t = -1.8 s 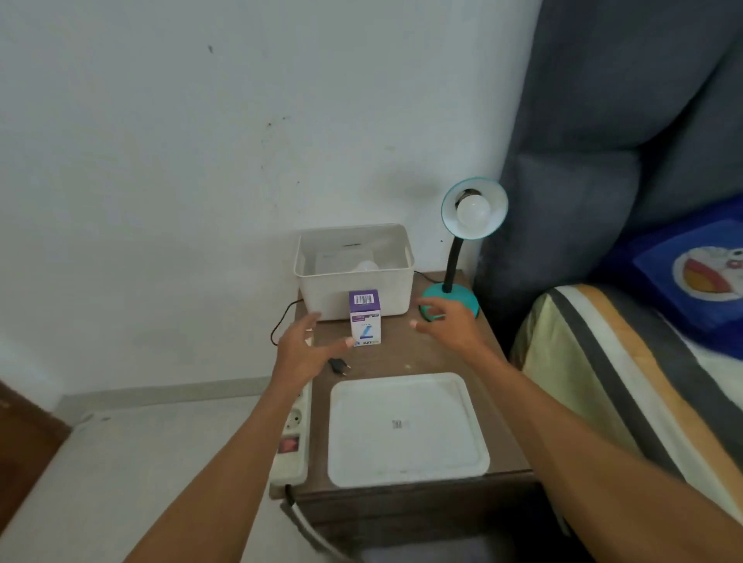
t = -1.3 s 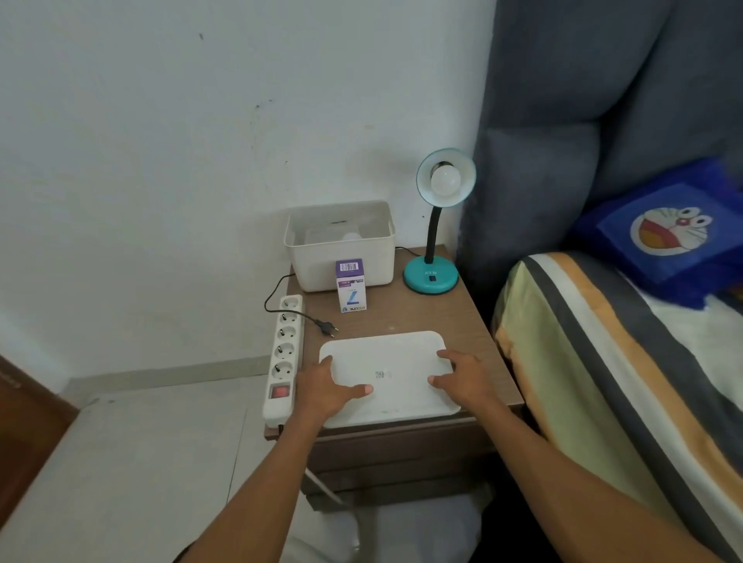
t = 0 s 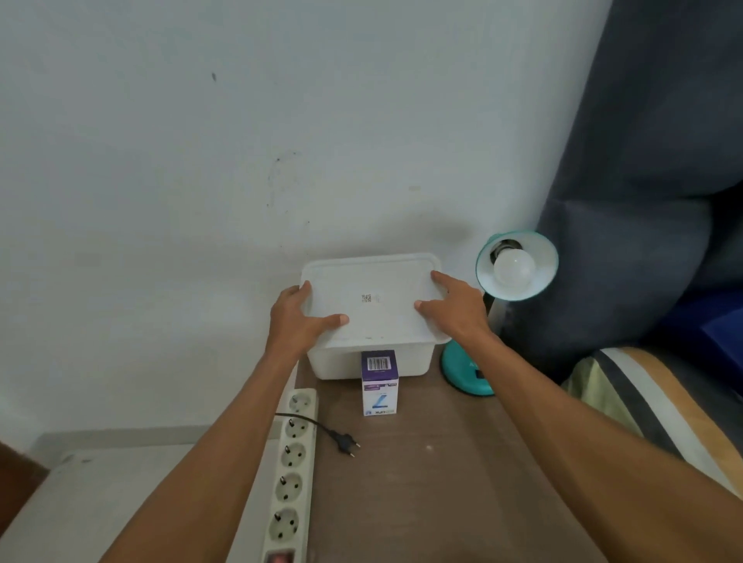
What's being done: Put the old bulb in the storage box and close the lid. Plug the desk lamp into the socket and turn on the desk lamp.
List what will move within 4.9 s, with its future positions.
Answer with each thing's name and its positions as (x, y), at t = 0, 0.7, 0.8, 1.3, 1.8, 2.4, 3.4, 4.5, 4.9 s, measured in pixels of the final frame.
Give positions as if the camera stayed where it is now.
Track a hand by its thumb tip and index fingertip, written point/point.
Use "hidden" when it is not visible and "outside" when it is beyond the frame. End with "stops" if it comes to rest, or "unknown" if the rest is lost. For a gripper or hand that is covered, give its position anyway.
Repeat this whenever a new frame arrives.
black lamp plug: (345, 442) (345, 442) (345, 442) (345, 442) (345, 442) (345, 442) (344, 438) (301, 416) (297, 423)
left hand: (345, 315)/(303, 284) (348, 310)/(305, 289) (348, 308)/(306, 287) (339, 310)/(306, 286) (343, 305)/(307, 285) (316, 321)/(294, 301) (327, 551)/(271, 451) (322, 528)/(277, 451) (323, 530)/(277, 450)
right hand: (418, 300)/(437, 271) (409, 297)/(426, 280) (407, 298)/(425, 280) (405, 301)/(426, 281) (403, 297)/(424, 280) (395, 293)/(405, 278) (329, 454)/(336, 420) (289, 422)/(296, 414) (285, 426)/(291, 424)

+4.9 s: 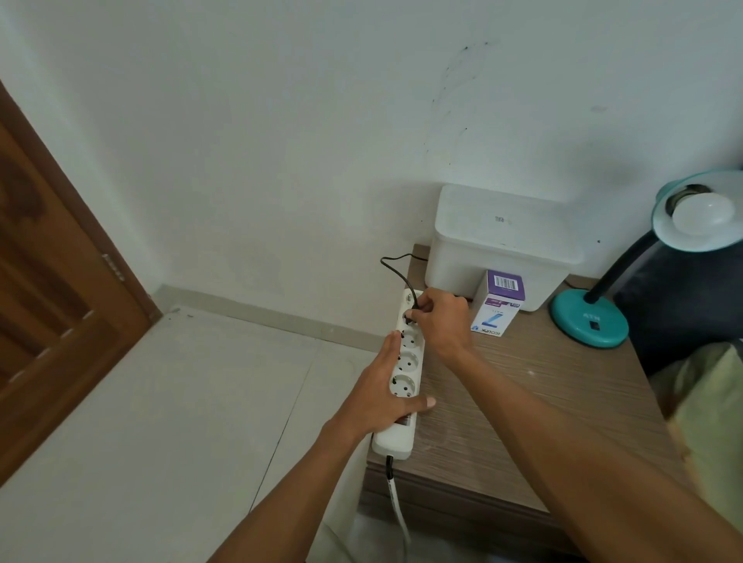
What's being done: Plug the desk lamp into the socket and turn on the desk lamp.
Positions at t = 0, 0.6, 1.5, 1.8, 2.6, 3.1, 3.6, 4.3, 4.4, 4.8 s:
left hand: (439, 399)/(397, 330) (435, 399)/(396, 331) (527, 397)/(497, 330) (595, 404)/(565, 338) (596, 383)/(579, 315) stops
right hand: (408, 312)/(415, 312) (406, 317)/(416, 323) (540, 369)/(541, 349) (639, 392)/(652, 368) (595, 357)/(605, 328) (595, 355)/(606, 323) (601, 360)/(604, 326) stops

